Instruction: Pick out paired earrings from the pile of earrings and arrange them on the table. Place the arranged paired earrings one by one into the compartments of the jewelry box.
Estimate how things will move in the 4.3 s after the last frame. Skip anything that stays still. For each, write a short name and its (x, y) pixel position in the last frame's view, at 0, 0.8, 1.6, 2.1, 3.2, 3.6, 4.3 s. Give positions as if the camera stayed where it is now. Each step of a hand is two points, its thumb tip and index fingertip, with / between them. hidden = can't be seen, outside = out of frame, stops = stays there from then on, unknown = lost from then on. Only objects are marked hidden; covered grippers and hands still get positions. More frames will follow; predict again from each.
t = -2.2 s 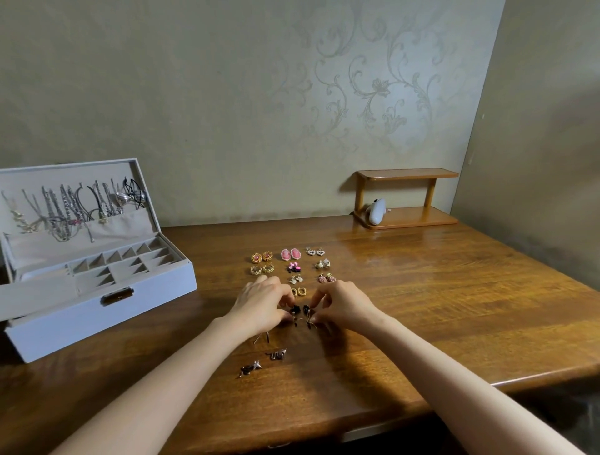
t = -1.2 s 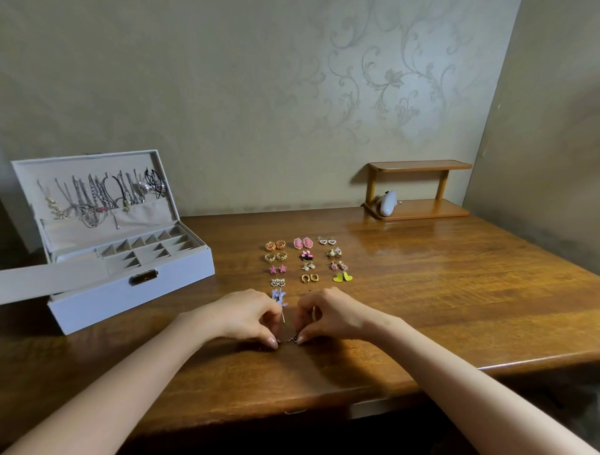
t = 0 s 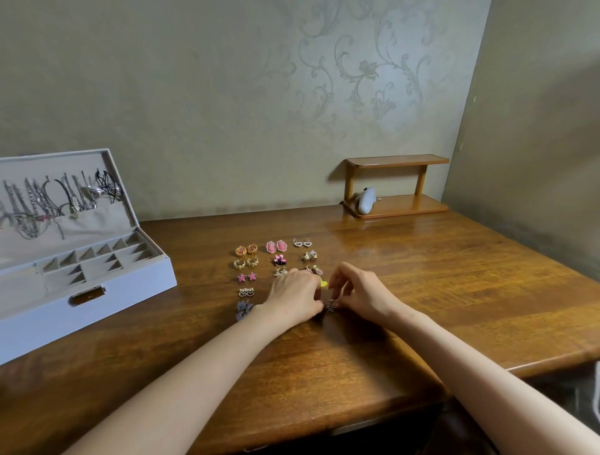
white jewelry box: (64, 263) (64, 263) (64, 263) (65, 261) (110, 279) stops
left hand: (320, 297)/(315, 290) (314, 285)/(311, 288) (143, 284)/(134, 265) (106, 304)/(88, 288) (154, 318)/(135, 307) (218, 243)/(205, 243) (237, 244)/(239, 242)
right hand: (339, 304)/(334, 288) (333, 297)/(323, 285) (184, 275)/(181, 263) (149, 266)/(143, 256) (204, 297)/(199, 286) (245, 235)/(239, 234) (252, 245)/(248, 245)

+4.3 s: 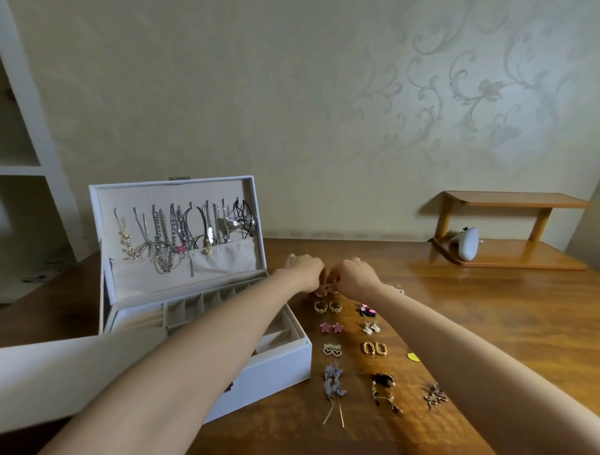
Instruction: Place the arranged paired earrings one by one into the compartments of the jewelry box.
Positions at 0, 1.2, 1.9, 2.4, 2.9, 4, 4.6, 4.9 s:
round orange-gold earring: (322, 291) (260, 278) hidden hidden (258, 291) stops
round orange-gold earring: (332, 289) (266, 277) (260, 294) stops
pink oval earring: (356, 289) (356, 289) (356, 289) (356, 289) (356, 289) (248, 290) (244, 271) (243, 281)
pink oval earring: (367, 291) (367, 291) (367, 291) (367, 291) (368, 289) (298, 282) (250, 291) (252, 294)
left hand: (317, 280)/(318, 277) (254, 272)/(257, 266) (247, 244)/(241, 246) (336, 272)/(328, 264) (351, 279)/(357, 277) (247, 286)/(258, 284) (231, 271)/(248, 273) (239, 284)/(255, 277)
right hand: (333, 283)/(327, 281) (266, 279)/(264, 270) (259, 291)/(250, 286) (359, 268)/(353, 265) (372, 285)/(364, 284) (301, 280)/(299, 277) (252, 291)/(253, 277) (256, 286)/(254, 282)

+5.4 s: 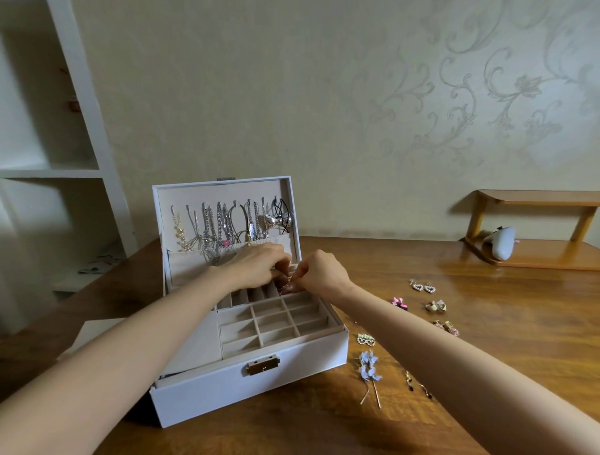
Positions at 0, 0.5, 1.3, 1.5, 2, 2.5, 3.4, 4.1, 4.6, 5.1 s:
white heart earring: (417, 286) (417, 286) (417, 286) (417, 286) (417, 285) (384, 271) (265, 270) (266, 279) (267, 286) hidden
white heart earring: (429, 289) (429, 289) (429, 289) (429, 289) (427, 287) (410, 275) (271, 268) hidden hidden hidden
left hand: (280, 269)/(287, 268) (299, 258)/(303, 252) (413, 278)/(417, 269) (409, 275)/(421, 272) (405, 272)/(414, 276) (385, 262)/(389, 262) (260, 266)/(268, 266) (256, 273)/(261, 277) stops
right hand: (295, 280)/(292, 279) (324, 266)/(324, 267) (441, 278)/(435, 274) (434, 277)/(430, 275) (429, 280)/(431, 279) (411, 270)/(406, 266) (277, 271)/(274, 266) (280, 273)/(273, 270) (285, 273)/(280, 273) (283, 272)/(271, 267)

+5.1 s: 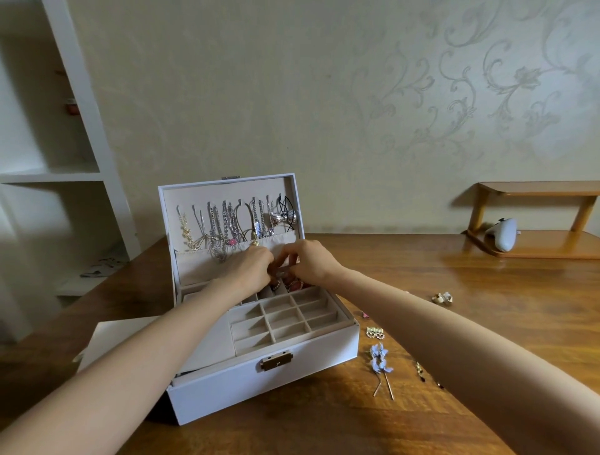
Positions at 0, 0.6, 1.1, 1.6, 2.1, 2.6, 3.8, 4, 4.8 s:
white heart earring: hidden hidden hidden hidden (289, 262) (286, 274) (283, 284) stops
left hand: (264, 275)/(266, 278) (264, 276)/(265, 280) (267, 276)/(266, 275) (264, 267)/(276, 256) (295, 270)/(289, 259) (280, 283)/(285, 267) (279, 286)/(282, 277) (277, 288)/(281, 280) (278, 278)/(276, 278)
right hand: (289, 269)/(278, 264) (290, 273)/(286, 271) (296, 268)/(290, 271) (294, 265)/(281, 259) (290, 270)/(281, 264) (289, 273)/(288, 270) (289, 280)/(287, 275) stops

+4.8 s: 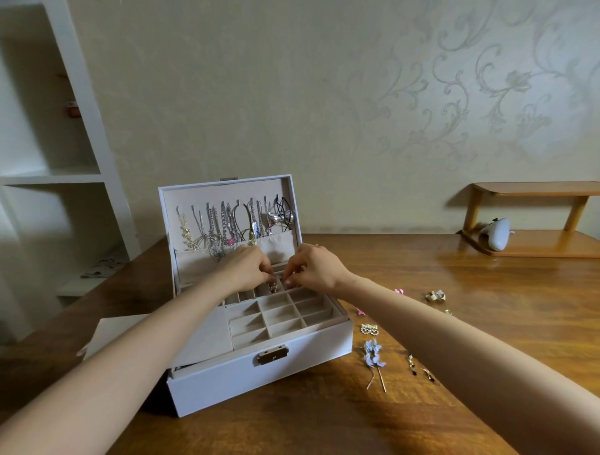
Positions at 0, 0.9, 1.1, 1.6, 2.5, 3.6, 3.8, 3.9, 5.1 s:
gold hoop earring: hidden (357, 293) (357, 293) (352, 280) (265, 278) (262, 285) hidden hidden hidden
gold hoop earring: hidden (370, 293) (370, 293) (363, 283) (302, 266) (290, 271) (288, 271) hidden hidden
left hand: (275, 276)/(273, 276) (353, 275)/(349, 266) (359, 286)/(360, 275) (352, 279)/(353, 277) (269, 272)/(263, 270) (266, 278)/(264, 281) (265, 276)/(261, 280) (264, 281)/(259, 283) (260, 276)/(264, 269)
right hand: (286, 280)/(282, 277) (369, 275)/(363, 274) (373, 291)/(368, 286) (366, 281)/(362, 281) (309, 269)/(306, 267) (295, 270)/(286, 266) (291, 273)/(280, 267) (284, 276)/(276, 268) (283, 267)/(271, 265)

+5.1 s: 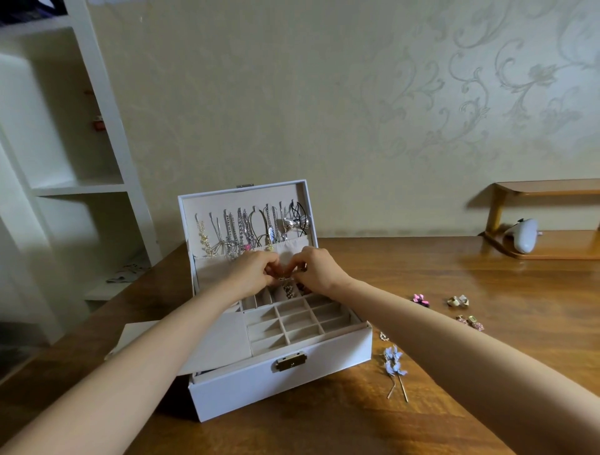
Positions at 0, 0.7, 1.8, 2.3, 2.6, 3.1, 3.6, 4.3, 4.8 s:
gold hoop earring: hidden (300, 275) (286, 281) (281, 285) (284, 288) (284, 295) stops
pink and black bow earring: (417, 299) (417, 299) (417, 299) (417, 299) (417, 299) (417, 299) (417, 299) (416, 298) (402, 286)
pink and black bow earring: (425, 301) (425, 301) (425, 301) (425, 301) (425, 301) (425, 301) (425, 301) (424, 300) (412, 284)
left hand: (277, 281)/(281, 275) (278, 288)/(280, 276) (282, 281)/(285, 273) (274, 291)/(277, 286) (279, 291)/(280, 291) (282, 284)/(283, 279) (371, 280)/(365, 277) (405, 284)/(414, 285) (403, 277)/(405, 275)
right hand: (299, 272)/(287, 270) (305, 276)/(299, 268) (297, 283)/(290, 270) (298, 284)/(288, 275) (299, 285)/(288, 275) (318, 271)/(309, 266) (394, 271)/(389, 267) (428, 284)/(416, 286) (417, 280)/(418, 280)

